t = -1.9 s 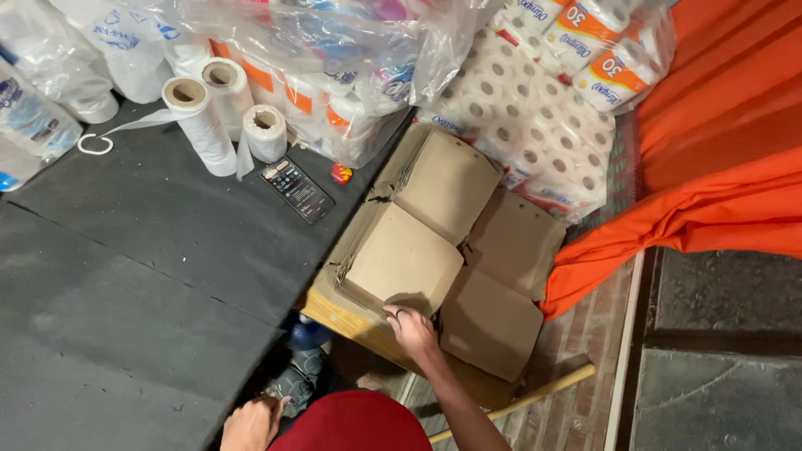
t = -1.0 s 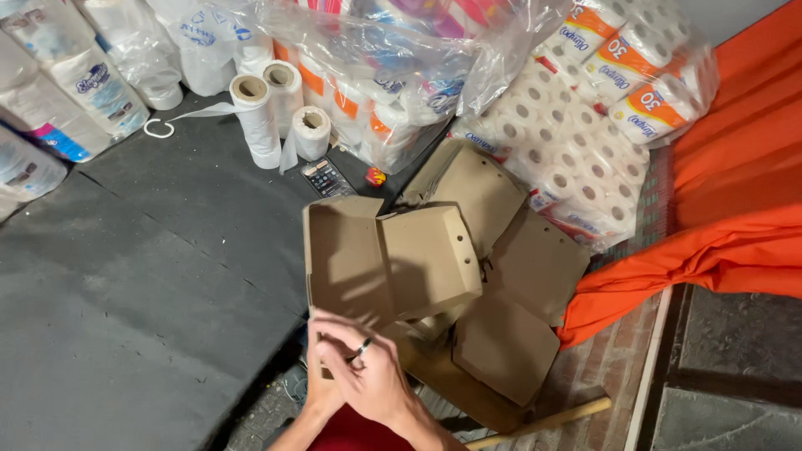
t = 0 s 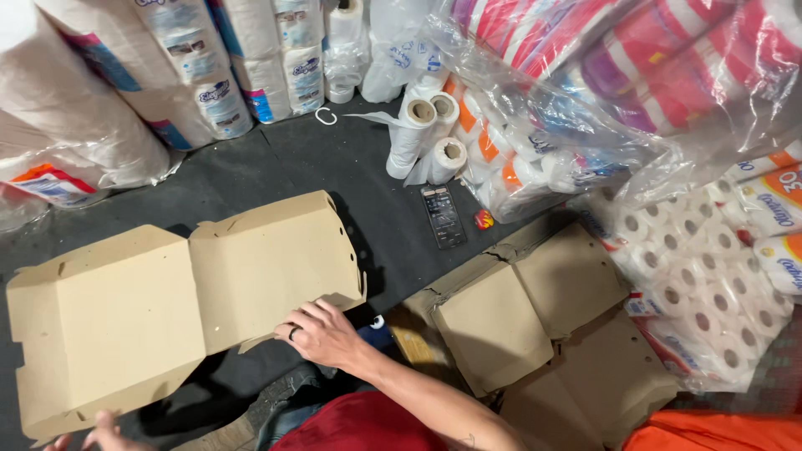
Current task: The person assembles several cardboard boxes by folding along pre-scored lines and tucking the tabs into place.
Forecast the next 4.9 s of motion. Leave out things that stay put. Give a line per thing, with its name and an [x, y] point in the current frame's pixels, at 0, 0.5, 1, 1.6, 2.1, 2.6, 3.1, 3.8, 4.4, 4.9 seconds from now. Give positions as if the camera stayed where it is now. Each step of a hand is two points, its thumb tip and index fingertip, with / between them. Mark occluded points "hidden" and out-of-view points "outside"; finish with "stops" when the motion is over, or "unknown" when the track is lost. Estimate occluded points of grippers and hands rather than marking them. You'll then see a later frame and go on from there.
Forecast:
brown cardboard clamshell box: [190, 298] [182, 305] [182, 306] [186, 297] [246, 263] [232, 267] [219, 270] [239, 260] [199, 262] [215, 264]
left hand: [102, 414]/[99, 419] [213, 380]/[226, 352] [221, 356]/[243, 335] [236, 344]/[256, 304] [182, 390]/[172, 385] [154, 392]/[156, 382] [168, 379]/[153, 381] [259, 334]/[243, 325] [269, 324]/[261, 323] [197, 345]/[190, 339]
right hand: [280, 334]/[281, 330] [248, 336]/[263, 330] [267, 326]/[266, 333] [289, 325]/[273, 323] [312, 292]/[309, 307] [195, 360]/[210, 356] [219, 363]/[214, 365] [329, 284]/[311, 287] [316, 324]/[315, 322] [358, 294]/[347, 283]

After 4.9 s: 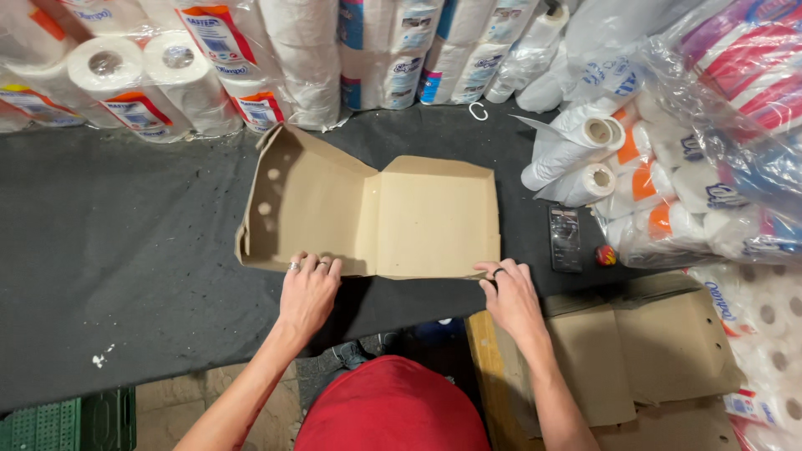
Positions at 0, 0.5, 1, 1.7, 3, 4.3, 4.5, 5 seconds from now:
brown cardboard clamshell box: [370, 215] [361, 210] [353, 210] [352, 204] [343, 235] [346, 182] stops
left hand: [334, 280]/[332, 273] [322, 274]/[323, 275] [322, 275]/[321, 269] [279, 316]/[286, 308] [289, 310]/[287, 296] [305, 295]/[305, 290] [315, 292]/[311, 287] [307, 298]/[308, 294]
right hand: [484, 285]/[476, 271] [364, 276]/[369, 273] [347, 274]/[352, 276] [388, 238]/[427, 218] [380, 289]/[390, 275] [404, 133]/[412, 101] [401, 133]/[410, 97] [418, 159]/[442, 114]

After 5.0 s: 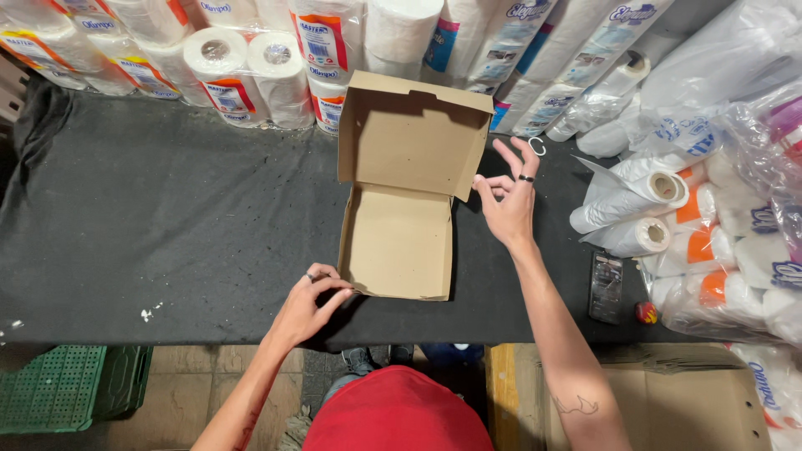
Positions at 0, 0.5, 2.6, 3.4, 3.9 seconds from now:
brown cardboard clamshell box: [405, 188] [404, 233] [88, 125] hidden hidden
brown cardboard clamshell box: [658, 411] [658, 411] [658, 411] [706, 418] outside
left hand: [348, 293]/[349, 289] [303, 228]/[331, 239] [121, 171]/[99, 178] [426, 351]/[425, 355] [457, 362]/[460, 358]
right hand: [482, 180]/[515, 142] [466, 234]/[478, 203] [497, 384]/[496, 377] [573, 438]/[568, 442] outside

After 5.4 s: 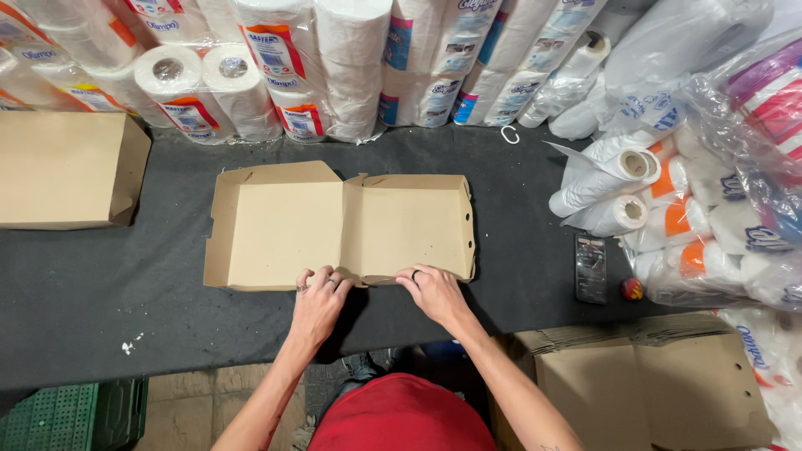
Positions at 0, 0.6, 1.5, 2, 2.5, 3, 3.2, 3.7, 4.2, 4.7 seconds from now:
brown cardboard clamshell box: [342, 229] [352, 230] [384, 227] [384, 229] [399, 257] [395, 223] [396, 221] [390, 217] [401, 229] [396, 232]
left hand: [342, 288]/[349, 286] [359, 289]/[359, 275] [315, 306]/[314, 300] [332, 312]/[320, 305] [340, 296]/[339, 286] [408, 293]/[396, 286] [410, 294]/[400, 289] [375, 278]/[375, 274] [362, 283]/[361, 286] [362, 283]/[360, 281]
right hand: [398, 279]/[395, 278] [405, 278]/[407, 283] [367, 295]/[376, 295] [380, 306]/[381, 308] [452, 276]/[457, 281] [457, 329]/[457, 311] [459, 320]/[463, 310] [484, 306]/[487, 304] [400, 299]/[402, 284] [381, 286]/[388, 286]

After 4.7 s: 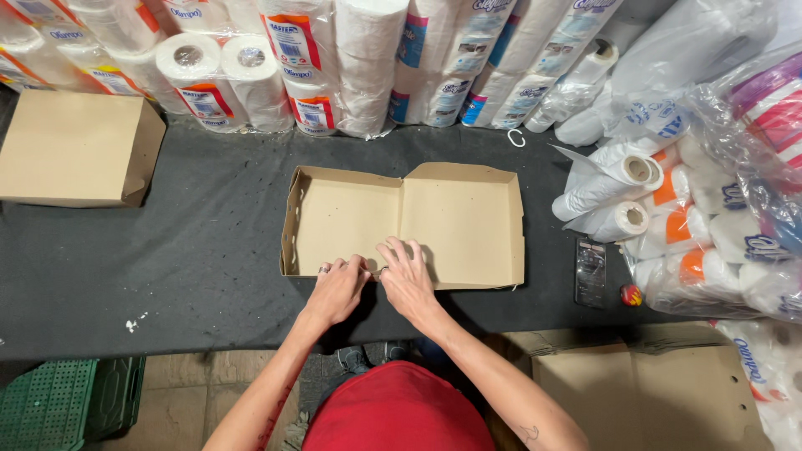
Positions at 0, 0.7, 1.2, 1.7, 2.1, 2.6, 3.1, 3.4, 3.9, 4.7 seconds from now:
brown cardboard clamshell box: [402, 227] [404, 228] [409, 195] [408, 192] [407, 194] [408, 194] [407, 193] [401, 248] [395, 250] [108, 202]
left hand: [366, 276]/[365, 274] [299, 295]/[302, 292] [406, 307]/[411, 301] [401, 309]/[398, 291] [322, 293]/[322, 285] [340, 289]/[335, 288] [341, 294]/[341, 293] [326, 275]/[333, 273] [351, 279]/[335, 272] [75, 251]/[67, 254]
right hand: [384, 280]/[391, 280] [443, 264]/[447, 280] [470, 211]/[479, 200] [436, 309]/[434, 306] [426, 308]/[426, 300] [432, 312]/[425, 289] [458, 209]/[471, 184] [466, 265]/[463, 234] [432, 280]/[452, 270] [365, 321]/[365, 290]

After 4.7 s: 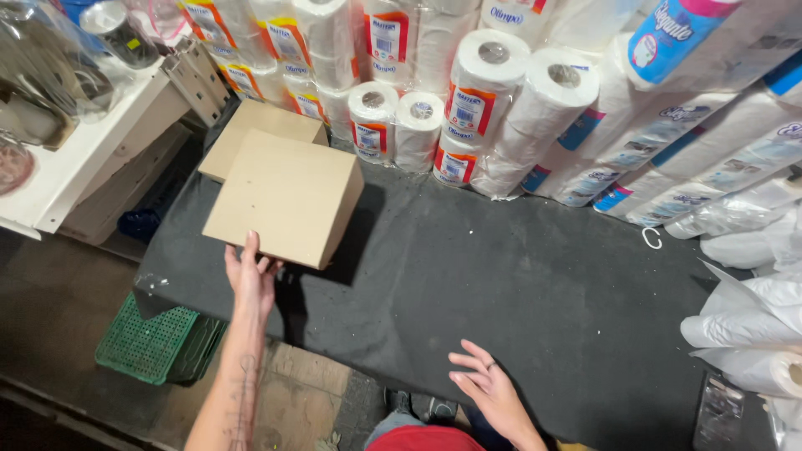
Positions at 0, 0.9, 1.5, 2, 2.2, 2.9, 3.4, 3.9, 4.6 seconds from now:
brown cardboard clamshell box: [283, 200] [249, 138] [254, 135] [254, 137] [250, 139] hidden hidden hidden [335, 150]
brown cardboard clamshell box: outside outside outside outside outside outside outside outside [560, 297]
left hand: [252, 233]/[242, 232] [233, 180]/[202, 175] [234, 178]/[219, 162] [232, 181]/[222, 164] [222, 178]/[219, 181] [505, 391]/[503, 389] [530, 441]/[527, 445] outside/[513, 409] [471, 357]/[467, 338]
right hand: [459, 376]/[464, 343] [536, 440]/[537, 421] [537, 440]/[538, 419] outside outside outside outside [570, 393]/[606, 338] [524, 394]/[526, 379]

